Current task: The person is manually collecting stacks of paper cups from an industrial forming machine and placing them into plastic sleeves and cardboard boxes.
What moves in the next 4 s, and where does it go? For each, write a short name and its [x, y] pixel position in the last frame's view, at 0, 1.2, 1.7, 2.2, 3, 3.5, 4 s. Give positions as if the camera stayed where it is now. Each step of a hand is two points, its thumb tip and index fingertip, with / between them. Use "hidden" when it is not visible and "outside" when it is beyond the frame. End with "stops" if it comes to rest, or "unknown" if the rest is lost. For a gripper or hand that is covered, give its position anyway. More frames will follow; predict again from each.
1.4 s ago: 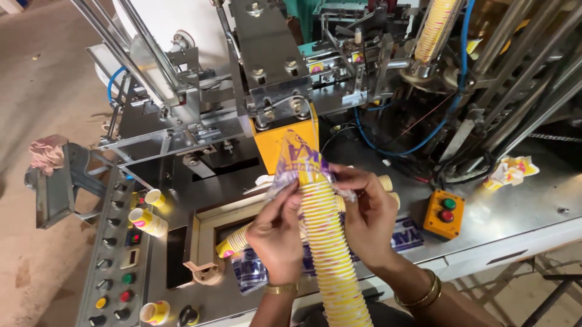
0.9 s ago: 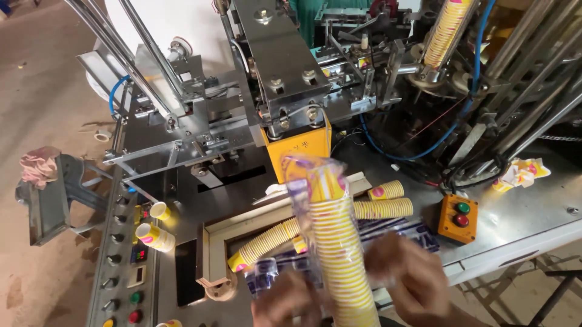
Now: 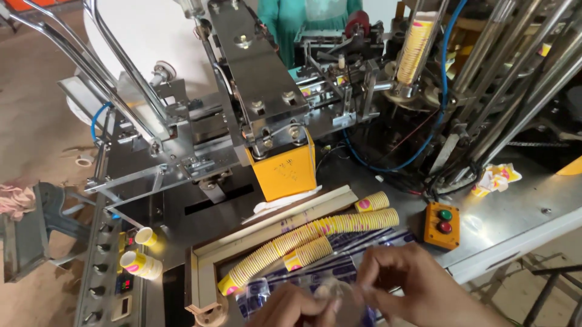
tall stack of yellow paper cups: [331, 302] [321, 305] [330, 301] [326, 299] outside hidden hidden
clear plastic sleeve with purple print: [331, 298] [321, 303] [330, 299] [325, 295] outside hidden hidden
left hand: [330, 294]/[314, 311] [323, 307]/[324, 309] [325, 292]/[323, 283] [316, 297]/[318, 294] outside outside [233, 289]/[227, 270]
right hand: [361, 281]/[366, 277] [335, 299]/[337, 293] [341, 308]/[352, 303] [337, 300]/[340, 280] outside outside [394, 225]/[404, 224]

